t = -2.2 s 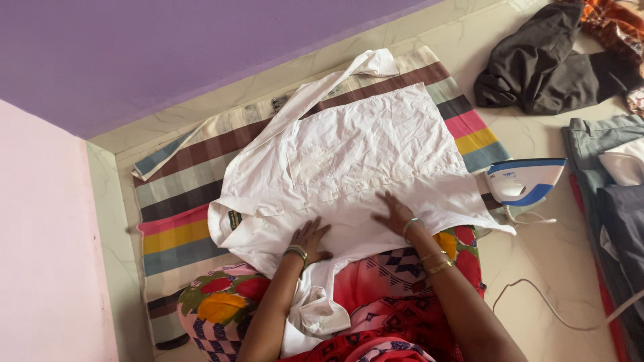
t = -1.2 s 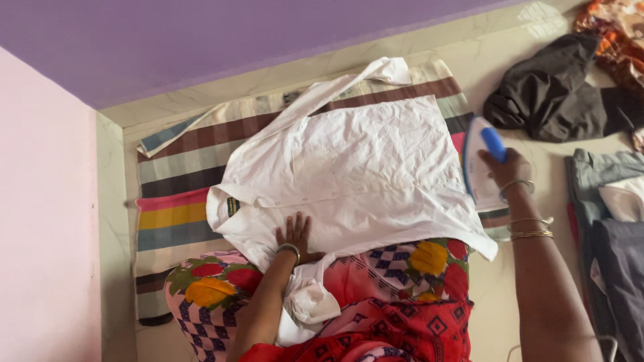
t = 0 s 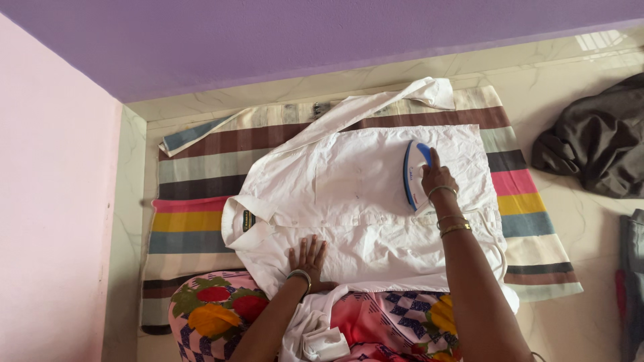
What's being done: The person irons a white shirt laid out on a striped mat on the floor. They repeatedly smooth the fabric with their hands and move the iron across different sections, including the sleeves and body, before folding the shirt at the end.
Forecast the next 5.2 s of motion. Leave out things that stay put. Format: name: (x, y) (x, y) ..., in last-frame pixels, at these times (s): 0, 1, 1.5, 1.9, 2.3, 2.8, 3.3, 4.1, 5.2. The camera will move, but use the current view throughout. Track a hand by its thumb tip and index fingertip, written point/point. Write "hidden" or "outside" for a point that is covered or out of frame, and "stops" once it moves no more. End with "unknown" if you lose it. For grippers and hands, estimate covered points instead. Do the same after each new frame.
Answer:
blue and white iron: (422, 176) (460, 159) (460, 162) (467, 176) (464, 154) (471, 184) (450, 199) (420, 199) (412, 210)
left hand: (339, 287)/(323, 241) (338, 285)/(322, 241) (337, 284)/(321, 240) (337, 284)/(322, 240) (337, 282)/(321, 240) (339, 283)/(323, 239) (338, 287)/(324, 242) (324, 287)/(319, 250) (248, 219)/(237, 211)
right hand: (424, 167)/(434, 148) (466, 150)/(478, 134) (466, 160)/(482, 140) (477, 174)/(488, 151) (469, 148)/(490, 130) (487, 179)/(482, 169) (457, 199)/(459, 183) (423, 185)/(421, 176) (415, 211)/(415, 195)

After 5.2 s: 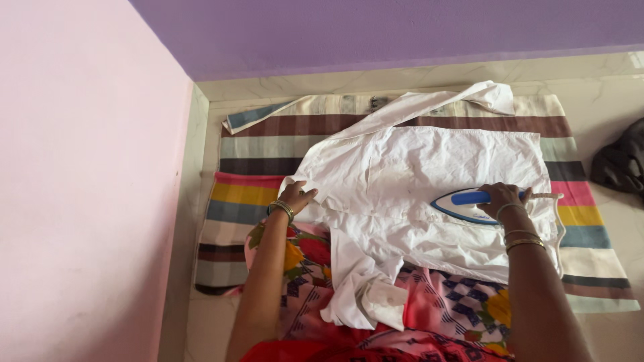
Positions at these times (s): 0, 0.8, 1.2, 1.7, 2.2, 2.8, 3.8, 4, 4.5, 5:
blue and white iron: (473, 206) (450, 204) (416, 199) (426, 197) (426, 197) (426, 197) (380, 194) (354, 191) (349, 188) (316, 179)
left hand: (317, 193)/(304, 187) (299, 175)/(286, 186) (301, 181)/(282, 183) (305, 182)/(287, 187) (304, 189)/(285, 195) (305, 184)/(288, 181) (299, 172)/(284, 181) (297, 173)/(282, 180) (302, 185)/(294, 179) (298, 183)/(290, 178)
right hand: (477, 206)/(478, 191) (452, 206)/(456, 192) (420, 203)/(422, 187) (539, 230)/(554, 221) (541, 284)/(551, 291) (498, 281)/(509, 267) (390, 195)/(396, 179) (362, 192)/(369, 176) (353, 188)/(367, 178) (320, 179)/(334, 169)

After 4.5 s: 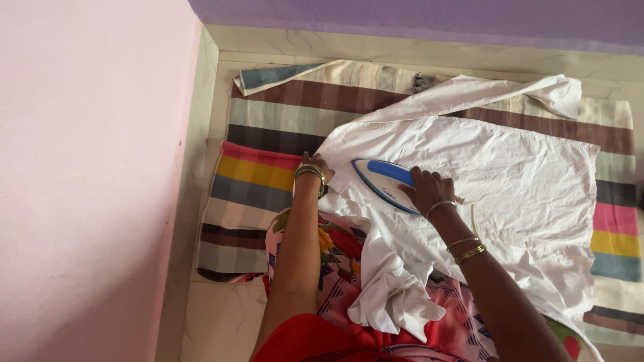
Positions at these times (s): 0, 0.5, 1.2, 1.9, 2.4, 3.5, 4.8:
blue and white iron: (388, 184) (354, 170) (366, 167) (341, 157) (379, 171) (411, 188) (430, 171)
left hand: (332, 172)/(322, 162) (331, 170)/(320, 162) (337, 165)/(322, 162) (320, 159)/(310, 163) (327, 160)/(310, 161) (338, 151)/(327, 146) (339, 152)/(328, 152)
right hand: (397, 187)/(413, 177) (361, 171)/(378, 162) (374, 169)/(389, 163) (347, 161)/(362, 154) (384, 170)/(397, 158) (414, 187)/(433, 186) (434, 171)/(454, 176)

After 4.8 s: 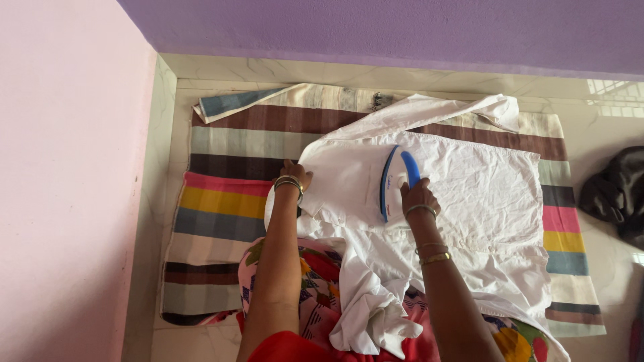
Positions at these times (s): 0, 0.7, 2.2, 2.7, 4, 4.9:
blue and white iron: (399, 184) (408, 182) (482, 172) (500, 182) (545, 187) (556, 231)
left hand: (311, 173)/(300, 173) (302, 187)/(292, 176) (307, 207)/(292, 166) stops
right hand: (403, 184)/(422, 188) (413, 181)/(431, 183) (488, 170)/(508, 174) (507, 183)/(526, 187) (557, 191)/(576, 185) (587, 228)/(574, 221)

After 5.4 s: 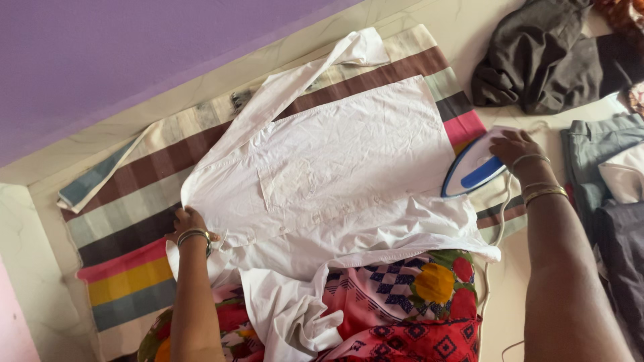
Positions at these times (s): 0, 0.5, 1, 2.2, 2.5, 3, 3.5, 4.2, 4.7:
blue and white iron: (478, 165) (536, 181) (564, 206) (523, 172) (522, 171) (519, 171) (521, 181) stops
white long-sleeved shirt: (318, 196) (328, 195) (333, 200) (340, 209) (340, 209) (340, 209) (335, 199) (327, 192) (325, 194)
left hand: (219, 240)/(183, 206) (218, 240)/(183, 206) (234, 238)/(198, 214) (271, 316)/(265, 288) (267, 316)/(264, 287) (279, 293)/(282, 264) (415, 218)/(421, 199) (420, 208)/(426, 188) (426, 203)/(429, 178)
right hand: (503, 156)/(493, 151) (550, 183)/(566, 167) (549, 229)/(570, 222) (503, 197)/(523, 191) (506, 196)/(525, 191) (504, 198)/(536, 192) (462, 193)/(456, 190) (456, 186)/(458, 181) (460, 192)/(459, 185)

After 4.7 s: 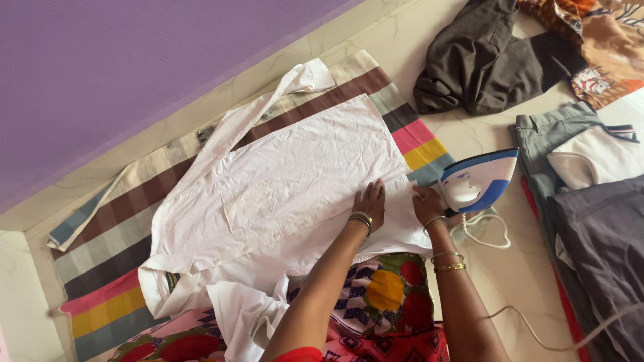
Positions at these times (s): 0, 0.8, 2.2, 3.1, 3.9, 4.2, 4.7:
white long-sleeved shirt: (282, 209) (285, 206) (266, 205) (263, 178) (269, 164) (273, 165) (269, 192)
left hand: (380, 209)/(382, 184) (364, 242)/(367, 220) (113, 317)/(96, 296) (98, 119)/(58, 82) (124, 247)/(122, 235) (141, 246)/(122, 235) (136, 279)/(116, 266)
right hand: (414, 195)/(414, 188) (418, 243)/(422, 229) (403, 206)/(407, 197) (345, 111)/(348, 103) (375, 157)/(393, 147) (380, 161)/(397, 156) (390, 179)/(401, 168)

